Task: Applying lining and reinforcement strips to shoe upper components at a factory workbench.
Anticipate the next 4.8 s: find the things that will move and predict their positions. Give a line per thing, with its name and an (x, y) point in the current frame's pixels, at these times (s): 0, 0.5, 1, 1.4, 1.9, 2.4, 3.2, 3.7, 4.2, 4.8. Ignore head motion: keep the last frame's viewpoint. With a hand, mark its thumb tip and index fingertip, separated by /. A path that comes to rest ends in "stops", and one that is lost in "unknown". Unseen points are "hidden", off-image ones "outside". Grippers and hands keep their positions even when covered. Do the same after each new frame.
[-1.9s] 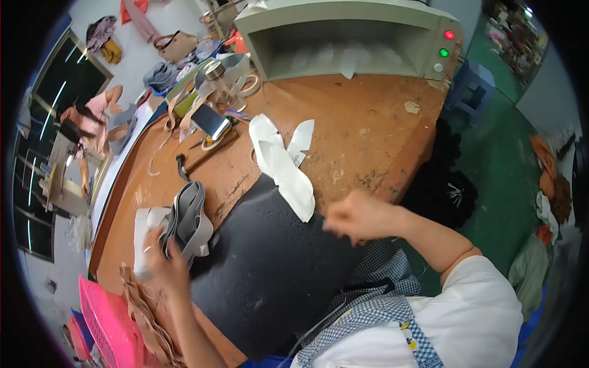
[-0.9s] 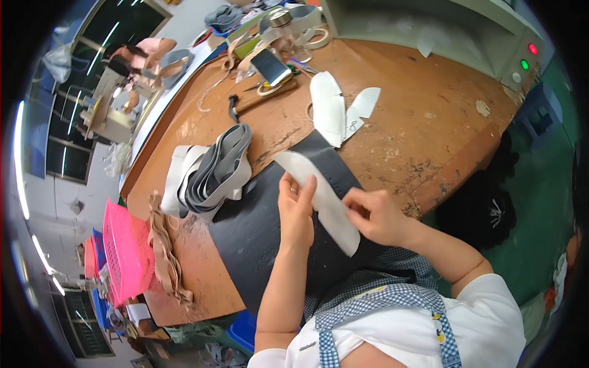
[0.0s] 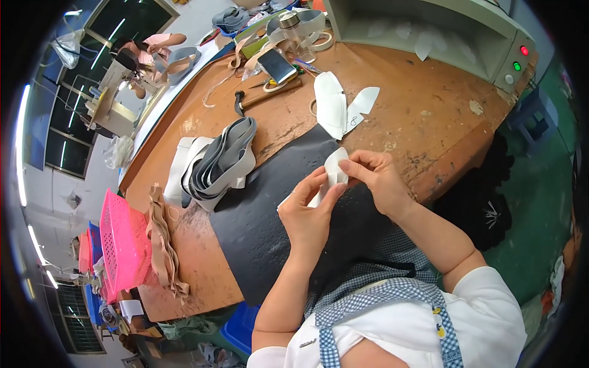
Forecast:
white notched reinforcement piece: hidden (304, 149) (399, 66) (421, 127) stops
white notched reinforcement piece: hidden hidden hidden hidden hidden hidden (427, 124) (410, 150) stops
white notched reinforcement piece: hidden hidden hidden hidden hidden hidden hidden hidden (359, 181) (304, 151)
white notched reinforcement piece: (331, 172) (397, 143) (497, 120) (418, 127) (326, 166) (324, 179) (430, 98) (348, 137) (351, 156) (372, 120)
left hand: (339, 184)/(330, 180) (259, 156)/(271, 158) (391, 115)/(404, 102) (396, 136)/(410, 141) (347, 190)/(346, 187) (354, 203)/(355, 202) (407, 157)/(406, 143) (359, 162)/(363, 161) (355, 187)/(354, 191) (333, 189)/(328, 169)
right hand: (343, 163)/(340, 172) (437, 130)/(433, 140) (532, 139)/(527, 134) (442, 173)/(442, 162) (352, 191)/(352, 169) (354, 189)/(346, 194) (447, 132)/(436, 120) (372, 182)/(371, 148) (386, 148)/(376, 152) (403, 130)/(392, 130)

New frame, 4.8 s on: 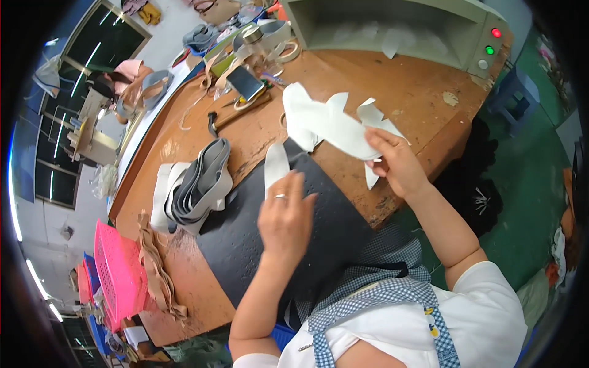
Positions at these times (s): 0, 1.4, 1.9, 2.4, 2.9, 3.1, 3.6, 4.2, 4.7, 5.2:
white notched reinforcement piece: (276, 167) (274, 188) (274, 188) (274, 188) (274, 188) (274, 188) (274, 188) (283, 189) (298, 172) (277, 182)
white notched reinforcement piece: hidden (202, 178) (328, 198) stops
white notched reinforcement piece: (339, 129) (362, 112) (357, 124) (321, 148) (314, 165) (345, 143) (422, 99) (421, 103) stops
white notched reinforcement piece: hidden hidden hidden hidden hidden (300, 165) (300, 98) (362, 153) stops
left hand: (307, 203)/(299, 184) (140, 214)/(151, 206) (351, 218)/(337, 188) (318, 184)/(313, 176) (325, 188)/(322, 177) (277, 186)/(281, 182) (300, 182)/(300, 161) (271, 175)/(265, 172) (283, 193)/(285, 184) (303, 196)/(293, 185)
right hand: (372, 135)/(362, 135) (423, 117)/(415, 116) (391, 145)/(385, 138) (337, 185)/(329, 158) (340, 175)/(334, 159) (373, 134)/(362, 129) (453, 99)/(449, 94) (330, 166)/(323, 161) (315, 161)/(309, 168) (311, 187)/(306, 183)

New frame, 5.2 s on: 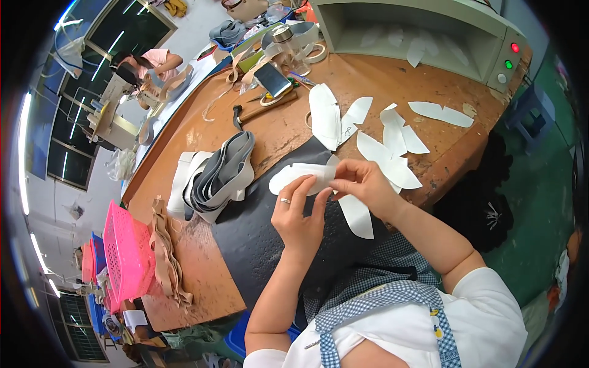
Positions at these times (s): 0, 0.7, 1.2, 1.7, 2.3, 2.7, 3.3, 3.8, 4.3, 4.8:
white notched reinforcement piece: (302, 176) (327, 145) (453, 59) (352, 16) (353, 28) stops
white notched reinforcement piece: hidden (271, 169) (334, 130) (401, 168) stops
white softened reinforcement piece: (416, 52) (416, 52) (416, 52) (416, 52) (411, 45) (398, 56) (333, 119) (240, 242) (250, 241) (258, 240)
left hand: (325, 191)/(316, 180) (232, 188)/(233, 181) (299, 142)/(301, 137) (303, 177)/(302, 173) (302, 177)/(301, 172) (314, 168)/(313, 164) (321, 154)/(310, 134) (275, 223)/(273, 221) (205, 198)/(204, 198) (146, 176)/(145, 177)
right hand: (334, 183)/(328, 179) (363, 148)/(361, 148) (460, 72)/(461, 73) (361, 28)/(360, 27) (402, 67)/(403, 57) (434, 49)/(430, 42) (370, 89)/(355, 86) (285, 249)/(277, 229) (289, 225)/(285, 221) (293, 229)/(287, 224)

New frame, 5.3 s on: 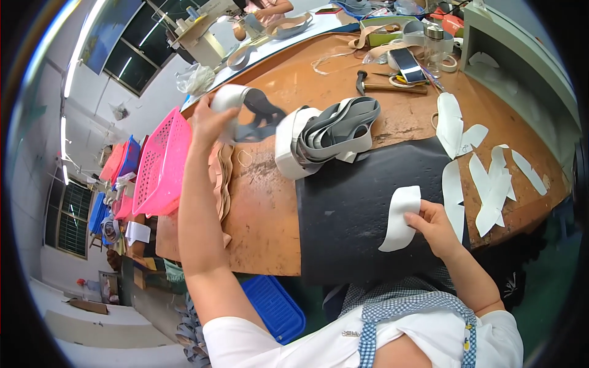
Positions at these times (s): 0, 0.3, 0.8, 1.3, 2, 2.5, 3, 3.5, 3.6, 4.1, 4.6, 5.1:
white softened reinforcement piece: (400, 218) (388, 224) (371, 230) (373, 230) (424, 212) (419, 220) (426, 209) (416, 209) (415, 211) (403, 218) (388, 222) (379, 228)
gray looped shoe upper: hidden hidden hidden (258, 196) (325, 233) (332, 227) (372, 201) (371, 198) (369, 199) (365, 200) (356, 200) (350, 203)
small bundle of gray shoe uppers: (247, 113) (246, 166) (249, 200) (249, 219) (263, 194) stops
left hand: (238, 111)/(224, 100) (265, 199)/(261, 176) (264, 202)/(264, 198) (242, 182)/(245, 188) (354, 236)/(347, 224) (333, 266)/(333, 260) (394, 216)/(395, 207) (387, 220)/(388, 209) (387, 220)/(388, 209) (377, 231)/(372, 219) (367, 233)/(364, 220) (366, 234)/(363, 219)
right hand: (406, 217)/(398, 210) (394, 224)/(385, 217) (383, 226)/(376, 222) (387, 225)/(379, 221) (426, 210)/(418, 202) (418, 218)/(411, 204) (413, 225)/(416, 197) (410, 218)/(415, 196) (410, 218)/(413, 196) (396, 211)/(399, 194) (382, 206)/(384, 189) (375, 210)/(382, 187)

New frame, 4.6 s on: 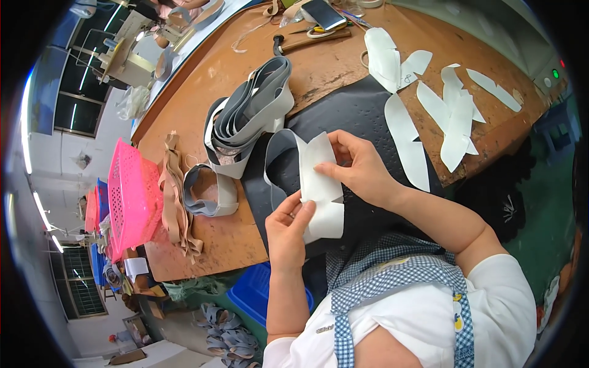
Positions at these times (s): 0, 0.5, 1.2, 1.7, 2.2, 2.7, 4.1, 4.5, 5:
white softened reinforcement piece: (321, 187) (316, 196) (309, 224) (325, 183) (336, 182) (338, 178) (340, 159) (343, 159) (327, 169)
gray looped shoe upper: (290, 170) (286, 175) (301, 176) (327, 149) (331, 145) (340, 141) (338, 128) (338, 125) (332, 135)
left hand: (312, 202)/(309, 188) (312, 203)/(308, 187) (312, 218)/(307, 197) (317, 189)/(317, 200) (322, 198)/(318, 200) (337, 175)/(325, 166) (348, 183)/(348, 165) (337, 172)/(338, 166) (320, 174)/(328, 162)
right hand: (319, 169)/(317, 150) (315, 175)/(317, 147) (327, 182)/(300, 130) (350, 205)/(333, 174) (333, 159)/(335, 175) (353, 198)/(344, 188) (350, 161)/(350, 160) (346, 150)/(344, 155) (350, 137)/(346, 148)

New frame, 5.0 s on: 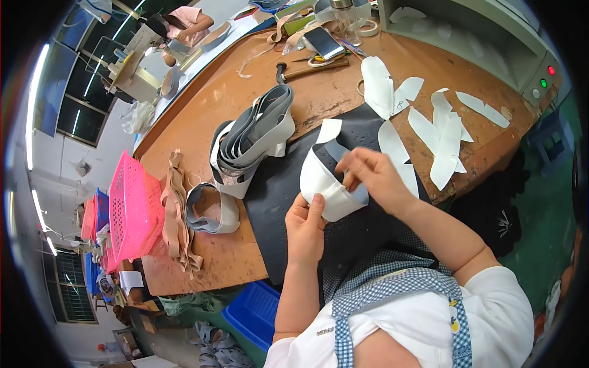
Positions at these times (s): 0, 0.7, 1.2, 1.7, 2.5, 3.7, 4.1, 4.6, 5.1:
white softened reinforcement piece: (326, 189) (303, 234) (321, 227) (309, 233) (338, 182) hidden hidden hidden hidden
gray looped shoe upper: (331, 158) (334, 201) (325, 182) (327, 189) (322, 151) (322, 95) (328, 91) stops
gray looped shoe upper: hidden hidden hidden hidden hidden (188, 210) (170, 201) (136, 173) (303, 179)
left hand: (320, 193)/(327, 183) (296, 204)/(298, 193) (308, 195)/(304, 199) (298, 210)/(298, 203) (309, 163)/(304, 148) (179, 216)/(178, 216) (139, 199)/(140, 200) (123, 180)/(107, 176) (332, 204)/(327, 195)
right hand: (347, 161)/(343, 170) (371, 177)/(357, 167) (317, 188)/(316, 192) (326, 197)/(329, 193) (333, 126)/(316, 132) (351, 134)/(343, 119) (464, 67)/(463, 66) (480, 51)/(484, 53) (478, 30)/(481, 32)

